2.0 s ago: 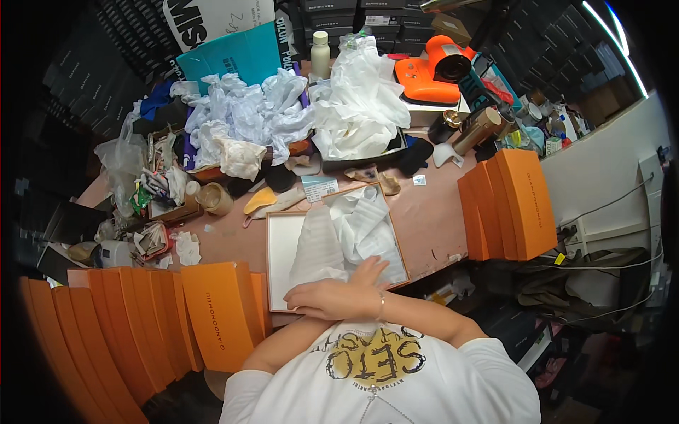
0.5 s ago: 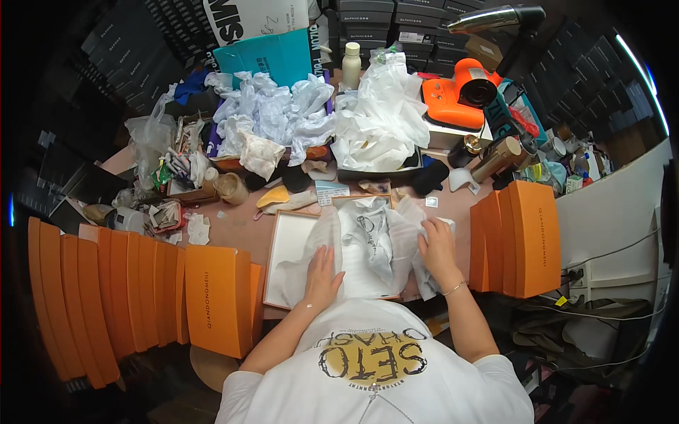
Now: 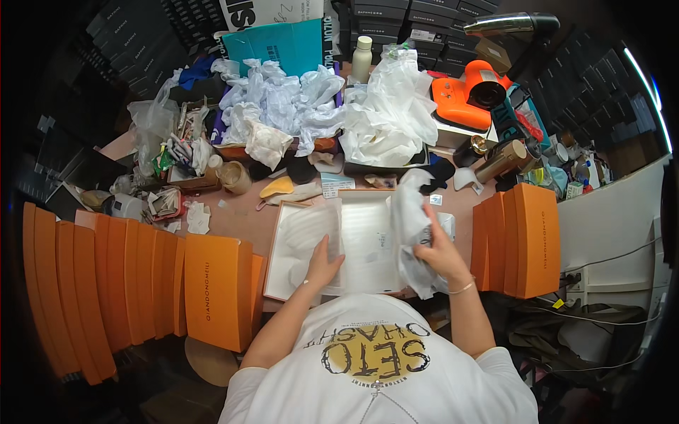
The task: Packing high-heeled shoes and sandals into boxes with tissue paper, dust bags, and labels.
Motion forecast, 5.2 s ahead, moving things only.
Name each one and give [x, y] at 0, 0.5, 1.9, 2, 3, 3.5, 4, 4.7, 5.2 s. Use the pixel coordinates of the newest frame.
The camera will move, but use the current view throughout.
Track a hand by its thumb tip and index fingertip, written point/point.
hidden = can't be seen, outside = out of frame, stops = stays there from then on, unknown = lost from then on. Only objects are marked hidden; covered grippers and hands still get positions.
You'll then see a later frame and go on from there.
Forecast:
white foam liner sheet: [363, 244] [367, 240] [371, 247] [372, 248] [392, 228] stops
white dust bag with logo: [414, 228] [455, 252] [455, 252] [455, 252] [346, 236] [320, 248] [274, 216] [277, 265] [277, 265]
black high-heeled sandal: hidden hidden hidden hidden [376, 211] [383, 258] [386, 258] [343, 239] [324, 252]
left hand: [342, 255]/[324, 232] [344, 264]/[328, 239] [342, 260]/[329, 243] [342, 259]/[329, 242] [307, 229]/[314, 219] [268, 220]/[283, 211] [258, 228]/[259, 213] [328, 229]/[338, 225] [321, 235]/[331, 225]
right hand: [419, 248]/[427, 206] [390, 256]/[388, 240] [377, 256]/[393, 245] [382, 255]/[398, 243] [350, 287]/[337, 270] [363, 273]/[357, 249] [420, 245]/[407, 234] [362, 268]/[359, 237] [359, 275]/[351, 259]

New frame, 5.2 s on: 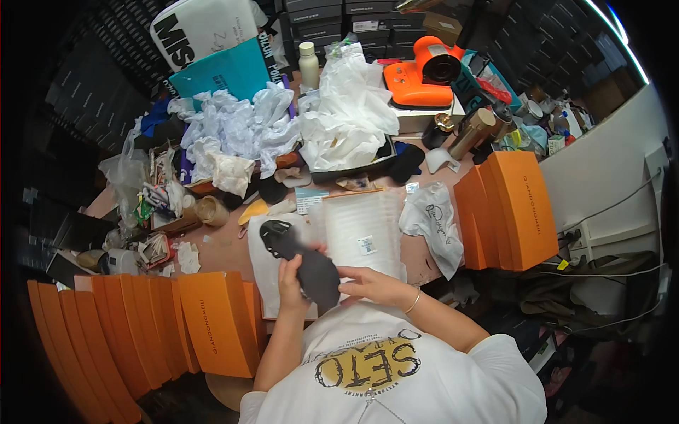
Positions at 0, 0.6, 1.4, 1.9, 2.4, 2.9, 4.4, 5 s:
black high-heeled sandal: [306, 267] [280, 281] [293, 264] [281, 266] [296, 265] [297, 271] [311, 291] [285, 272]
black oval polishing sponge: [407, 163] [407, 163] [327, 207] [269, 192] hidden hidden [327, 234] [378, 204]
left hand: [298, 252]/[307, 240] [288, 278]/[288, 277] [273, 254]/[292, 242] [258, 256]/[280, 244] [276, 252]/[298, 245] [279, 263]/[308, 256] [313, 289]/[330, 288] [284, 256]/[292, 259]
right hand: [344, 283]/[335, 268] [399, 215]/[396, 194] [342, 212]/[323, 187] [279, 199]/[271, 185] [305, 289]/[301, 284] [310, 282]/[303, 275] [345, 245]/[328, 237] [380, 209]/[385, 191]

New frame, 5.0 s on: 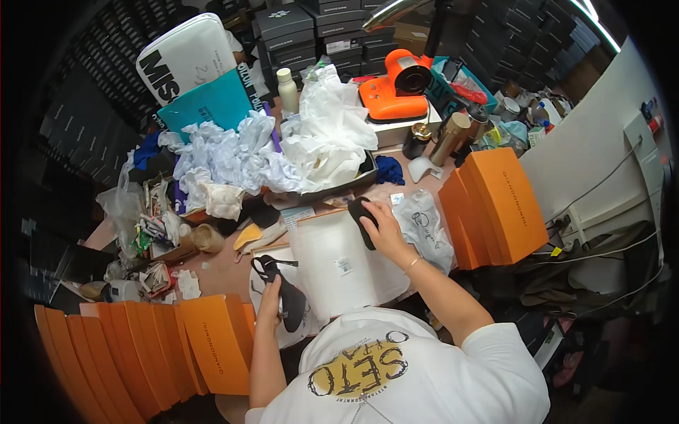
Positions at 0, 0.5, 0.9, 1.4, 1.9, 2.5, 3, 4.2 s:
white dust bag with logo: [424, 226] [431, 224] [285, 270] [263, 353] [291, 348] [246, 285] stops
black high-heeled sandal: [282, 291] [278, 279] [278, 279] [278, 279] [278, 279] hidden hidden hidden
black high-heeled sandal: hidden hidden hidden [247, 276] [358, 267] [305, 294] [287, 292] [298, 318]
black oval polishing sponge: [363, 218] [403, 189] [403, 189] [403, 189] [403, 189] [403, 189] [416, 183] hidden
left hand: [280, 276]/[288, 279] [328, 290]/[308, 264] [325, 291]/[306, 256] [276, 336]/[273, 317] [299, 342]/[294, 327] [269, 275]/[302, 267] [255, 275]/[285, 264] [272, 307]/[299, 295]
right hand: [366, 223]/[369, 205] [421, 256]/[424, 241] [353, 279]/[351, 235] [334, 320]/[326, 318] [348, 277]/[339, 269] [326, 323]/[314, 308] [415, 187]/[426, 170] [290, 307]/[286, 299]

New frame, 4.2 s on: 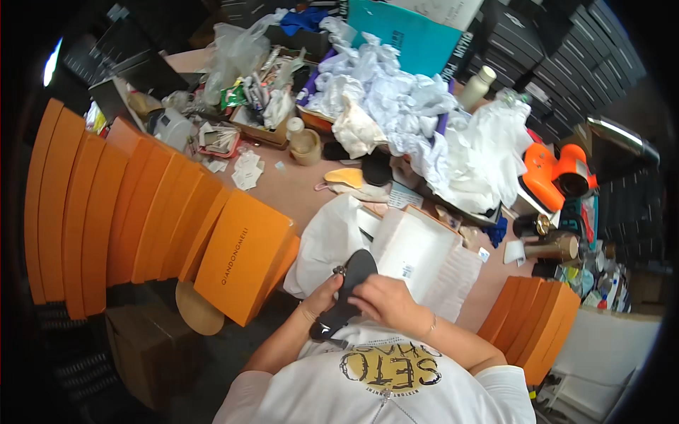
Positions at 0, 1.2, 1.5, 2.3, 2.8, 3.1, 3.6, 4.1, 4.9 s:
black high-heeled sandal: [345, 295] [349, 280] [339, 266] [337, 250] [369, 291] [387, 305] [406, 283] [399, 299] [405, 276]
black oval polishing sponge: hidden hidden [369, 306] [380, 278] [414, 278] [431, 277] [489, 270] stops
left hand: [332, 271]/[358, 273] [330, 244]/[365, 255] [314, 222]/[350, 232] [304, 209]/[354, 205] [356, 279]/[395, 264] [376, 295]/[406, 278] [407, 255]/[402, 231] [394, 295]/[392, 262] [399, 274]/[392, 243]
right hand: [359, 292]/[360, 281] [356, 318]/[346, 307] [369, 308]/[362, 296] [382, 307]/[382, 290] [401, 302]/[402, 291] [443, 289]/[451, 276] [411, 279]/[444, 244] [402, 296]/[424, 265] [422, 296]/[424, 262]

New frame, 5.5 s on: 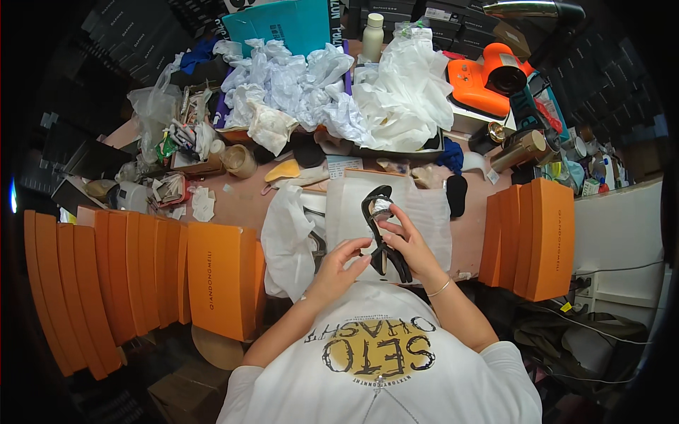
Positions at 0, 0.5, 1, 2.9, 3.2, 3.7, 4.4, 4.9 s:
left hand: [366, 258]/[369, 243] [347, 267]/[352, 263] [348, 268]/[354, 272] [363, 257]/[372, 256] [364, 260]/[371, 253] [364, 261]/[369, 252] [365, 260]/[369, 251] [365, 260]/[368, 241]
right hand: [384, 237]/[390, 206] [358, 270]/[355, 254] [362, 267]/[362, 259] [377, 248]/[375, 245] [376, 248]/[375, 247] [375, 249]/[374, 249] [375, 257]/[374, 253] [377, 247]/[373, 247]

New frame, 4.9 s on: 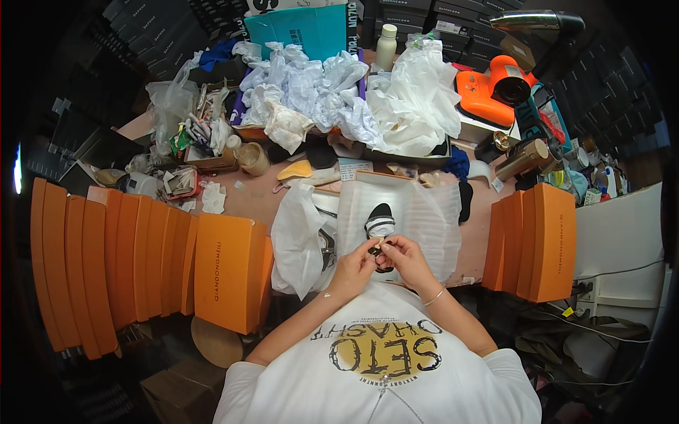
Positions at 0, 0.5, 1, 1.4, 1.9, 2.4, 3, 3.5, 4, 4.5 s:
left hand: [373, 258]/[376, 240] [374, 262]/[374, 237] [364, 262]/[368, 232] [358, 243]/[361, 226] [376, 241]/[377, 236] [382, 249]/[383, 243] [378, 252]/[380, 245] [384, 257]/[385, 248] [293, 205]/[282, 188] [300, 183]/[301, 172]
right hand: [384, 246]/[380, 246] [383, 250]/[380, 251] [381, 258]/[373, 250] [376, 243]/[373, 241] [379, 243]/[376, 242] [387, 245]/[385, 248] [384, 242]/[384, 246] [388, 236]/[386, 237] [369, 269]/[387, 233] [370, 259]/[388, 225]

